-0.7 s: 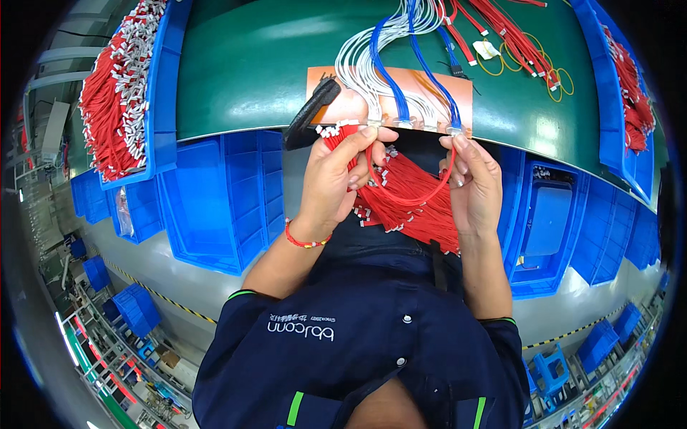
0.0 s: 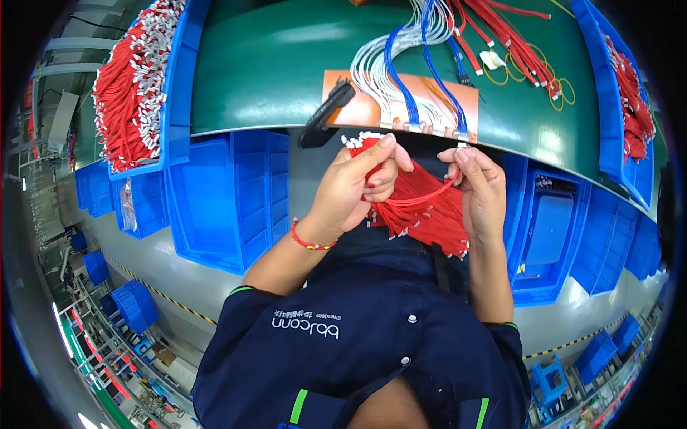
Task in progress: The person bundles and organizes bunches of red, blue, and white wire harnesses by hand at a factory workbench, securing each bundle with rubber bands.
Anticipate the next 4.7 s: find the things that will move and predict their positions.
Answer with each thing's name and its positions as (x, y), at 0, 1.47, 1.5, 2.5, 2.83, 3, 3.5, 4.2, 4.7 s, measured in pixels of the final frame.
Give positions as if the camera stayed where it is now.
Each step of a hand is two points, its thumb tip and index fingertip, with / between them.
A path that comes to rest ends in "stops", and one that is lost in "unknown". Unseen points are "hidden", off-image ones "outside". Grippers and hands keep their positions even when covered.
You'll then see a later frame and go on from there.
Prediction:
bundle of red wire harnesses with white connectors: (367, 161) (366, 166) (366, 166) (355, 179) (355, 180) (359, 178) (367, 179) (372, 173) (373, 172)
left hand: (382, 137)/(402, 168) (381, 139)/(401, 156) (381, 138)/(400, 154) (368, 143)/(396, 147) (368, 146)/(396, 150) (375, 141)/(401, 145) (377, 127)/(402, 136) (381, 133)/(408, 146) (379, 133)/(403, 148)
right hand: (461, 157)/(442, 158) (490, 194)/(479, 185) (484, 192)/(473, 183) (463, 151)/(448, 151) (465, 149)/(448, 149) (469, 148)/(450, 144) (469, 146)/(446, 147) (446, 171)/(436, 167) (464, 160)/(451, 161)

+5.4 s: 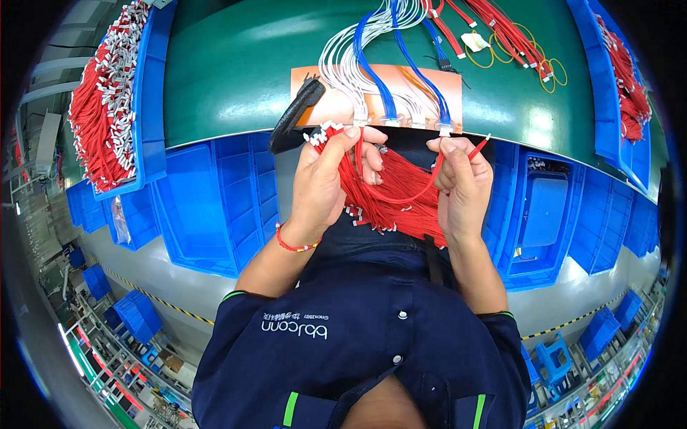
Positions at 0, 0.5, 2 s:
right hand: (450, 143)/(434, 143) (453, 139)/(432, 137) (435, 190)/(433, 171)

